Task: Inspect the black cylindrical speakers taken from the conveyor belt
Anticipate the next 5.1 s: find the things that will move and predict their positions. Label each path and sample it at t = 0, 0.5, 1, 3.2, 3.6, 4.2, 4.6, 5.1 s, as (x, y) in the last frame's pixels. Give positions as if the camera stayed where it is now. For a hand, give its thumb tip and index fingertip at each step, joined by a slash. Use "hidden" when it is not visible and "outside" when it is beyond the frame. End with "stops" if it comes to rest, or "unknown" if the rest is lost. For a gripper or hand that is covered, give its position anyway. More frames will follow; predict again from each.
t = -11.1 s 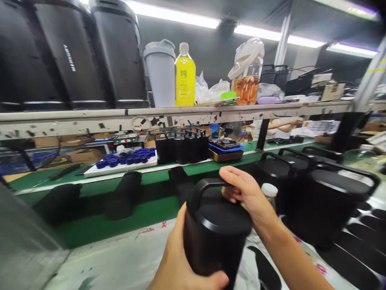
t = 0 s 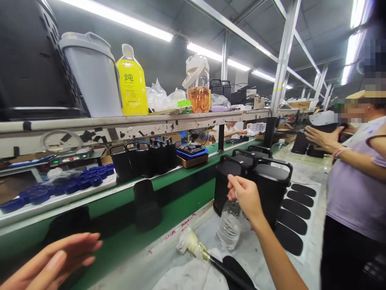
black cylindrical speaker with handle: (226, 185) (226, 185) (213, 194) (94, 239) (91, 241) (133, 228) (122, 248) (139, 261)
clear plastic bottle with white cap: (230, 224) (238, 223) (238, 223) (238, 223) (238, 223) hidden hidden hidden
right hand: (225, 174)/(228, 189) (229, 176)/(229, 174) (199, 160)/(206, 161) (163, 199)/(181, 177) (168, 198)/(184, 179) (170, 180)/(179, 180) (170, 183)/(171, 188) (162, 186)/(165, 185)

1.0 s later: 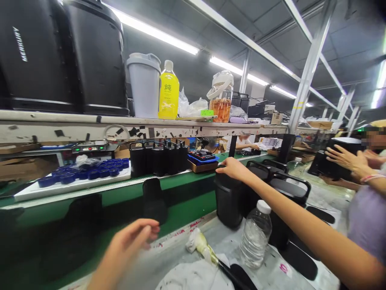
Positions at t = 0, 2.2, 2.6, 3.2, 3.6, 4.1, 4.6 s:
black cylindrical speaker with handle: (230, 198) (140, 214) (141, 214) (159, 215) (155, 227) (160, 245) (130, 238)
right hand: (217, 166)/(224, 167) (191, 193)/(203, 177) (196, 192)/(207, 179) (192, 179)/(197, 180) (189, 182)/(189, 187) (182, 184)/(182, 184) outside/(158, 202)

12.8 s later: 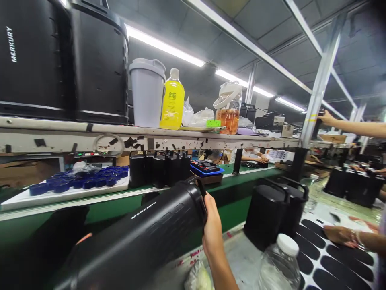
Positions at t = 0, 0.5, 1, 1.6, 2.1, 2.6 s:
black cylindrical speaker with handle: (136, 242) (142, 244) (154, 257) (143, 289) (136, 272) (141, 275)
right hand: (206, 194)/(200, 193) (190, 202)/(190, 200) (176, 203)/(164, 212) (161, 219)/(159, 206) (148, 224)/(141, 223) (148, 225)/(138, 238)

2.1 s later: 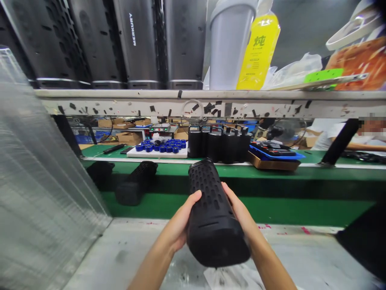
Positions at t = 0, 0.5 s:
black cylindrical speaker with handle: (212, 213) (220, 216)
right hand: (220, 183)/(212, 181) (222, 183)/(215, 191)

